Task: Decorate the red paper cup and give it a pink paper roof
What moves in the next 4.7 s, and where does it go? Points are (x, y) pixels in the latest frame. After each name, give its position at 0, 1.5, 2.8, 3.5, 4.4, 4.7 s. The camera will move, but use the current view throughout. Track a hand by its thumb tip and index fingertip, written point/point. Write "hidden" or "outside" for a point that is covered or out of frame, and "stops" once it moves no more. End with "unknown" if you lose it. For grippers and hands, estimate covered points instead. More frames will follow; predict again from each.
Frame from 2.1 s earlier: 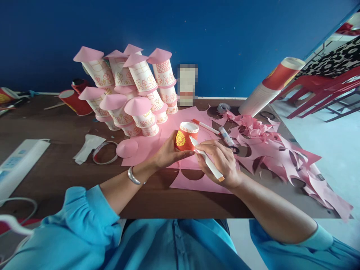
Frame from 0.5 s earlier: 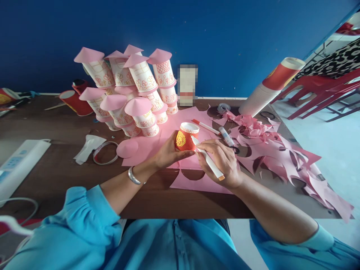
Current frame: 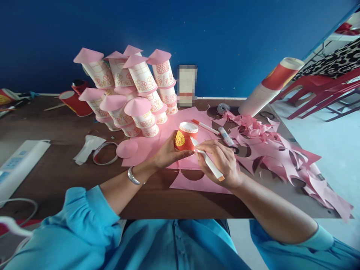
white marker with orange end: (208, 160) (207, 162) (207, 163) (208, 160) (214, 157) (213, 155)
left hand: (198, 152)/(188, 137) (198, 153)/(188, 138) (197, 152)/(187, 137) (198, 150)/(189, 138) (196, 149)/(192, 135) (192, 144)/(186, 133)
right hand: (199, 152)/(194, 150) (198, 152)/(193, 149) (197, 153)/(193, 152) (199, 151)/(194, 148) (204, 150)/(200, 143) (203, 150)/(201, 141)

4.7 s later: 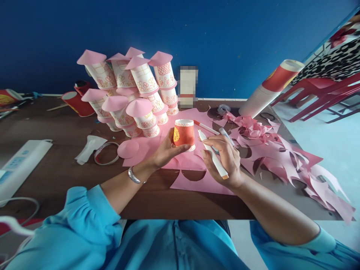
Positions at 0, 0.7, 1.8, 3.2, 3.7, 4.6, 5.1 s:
white marker with orange end: (214, 155) (208, 162) (209, 164) (208, 163) (210, 163) (206, 164) (206, 164)
left hand: (193, 145)/(186, 133) (194, 149)/(189, 138) stops
right hand: (204, 150)/(202, 142) (199, 155)/(194, 149) (200, 154)/(196, 153) (200, 154)/(194, 152) stops

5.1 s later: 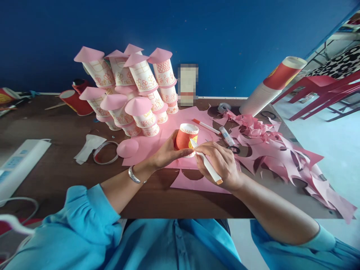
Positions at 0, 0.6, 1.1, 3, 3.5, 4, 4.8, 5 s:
red paper cup with gold emblem: (187, 139) (187, 138) (186, 138) (184, 134) stops
white marker with orange end: (206, 164) (206, 164) (208, 163) (213, 147) (209, 153) (207, 155) (205, 157) (206, 158)
left hand: (196, 150)/(190, 137) (195, 150)/(190, 136) (195, 149)/(190, 136) (185, 141)/(184, 129) (191, 144)/(184, 128) (184, 139)/(186, 126) (187, 141)/(188, 130) (186, 141)/(187, 131)
right hand: (199, 153)/(193, 151) (198, 155)/(192, 153) (199, 153)/(194, 153) (202, 146)/(198, 137) (198, 152)/(193, 141) (198, 153)/(191, 143) (196, 155)/(190, 145) (196, 158)/(190, 147)

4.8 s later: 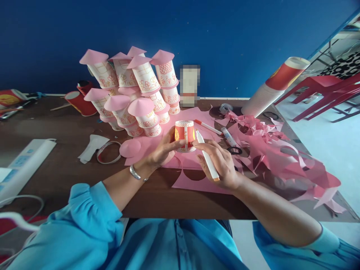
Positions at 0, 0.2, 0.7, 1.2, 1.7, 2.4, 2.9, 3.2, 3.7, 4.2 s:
red paper cup with gold emblem: (185, 135) (183, 135) (184, 138) (186, 141) stops
white marker with orange end: (207, 157) (207, 158) (210, 161) (212, 165) (211, 164) (210, 164) (210, 163) (210, 163) (212, 164) (208, 167)
left hand: (189, 141)/(190, 131) (188, 141)/(189, 131) (192, 144)/(192, 135) (194, 150)/(193, 137) stops
right hand: (198, 156)/(192, 145) (198, 158)/(192, 147) (198, 161)/(192, 145) (199, 156)/(198, 155) (199, 155)/(197, 153) (199, 155)/(195, 152) (197, 155)/(197, 153) (199, 154)/(197, 154) (200, 153)/(199, 153) (198, 157)/(197, 158)

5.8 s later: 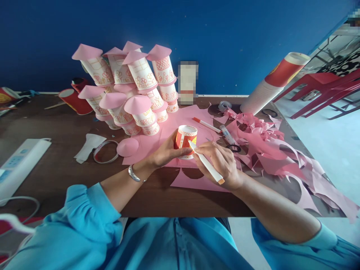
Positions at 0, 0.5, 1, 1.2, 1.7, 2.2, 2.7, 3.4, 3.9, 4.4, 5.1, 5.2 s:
white marker with orange end: (206, 163) (206, 163) (208, 163) (208, 163) (210, 161) (216, 161) (213, 161) (206, 165) (206, 164) (207, 167) (209, 161) (210, 161)
left hand: (194, 149)/(191, 136) (194, 149)/(191, 135) (194, 148)/(190, 136) (193, 147)/(190, 137) (193, 148)/(190, 136) (192, 149)/(191, 135) (189, 142)/(188, 131) (190, 143)/(190, 129) (189, 144)/(188, 131) (186, 143)/(191, 131) (187, 144)/(191, 134) (189, 144)/(191, 132)
right hand: (196, 154)/(193, 153) (195, 155)/(192, 154) (197, 154)/(195, 155) (198, 154)/(196, 154) (199, 152)/(196, 152) (202, 151)/(201, 150) (199, 152)/(199, 150) (194, 157)/(193, 155) (193, 158)/(192, 154) (195, 159)/(192, 156) (198, 153)/(196, 150) (198, 153)/(196, 151)

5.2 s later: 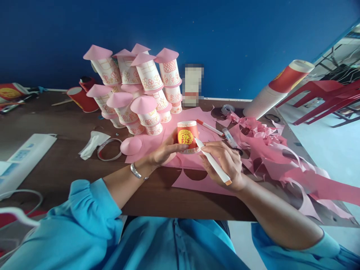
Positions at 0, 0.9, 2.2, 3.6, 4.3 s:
white marker with orange end: (213, 162) (211, 165) (210, 167) (214, 167) (216, 170)
left hand: (192, 145)/(195, 133) (193, 149)/(192, 133) (189, 143)/(193, 135) (184, 144)/(181, 145) (186, 145)/(185, 144)
right hand: (201, 154)/(199, 151) (199, 156)/(198, 156) (199, 158)/(197, 156) (201, 157)/(200, 157) (202, 158)/(201, 161)

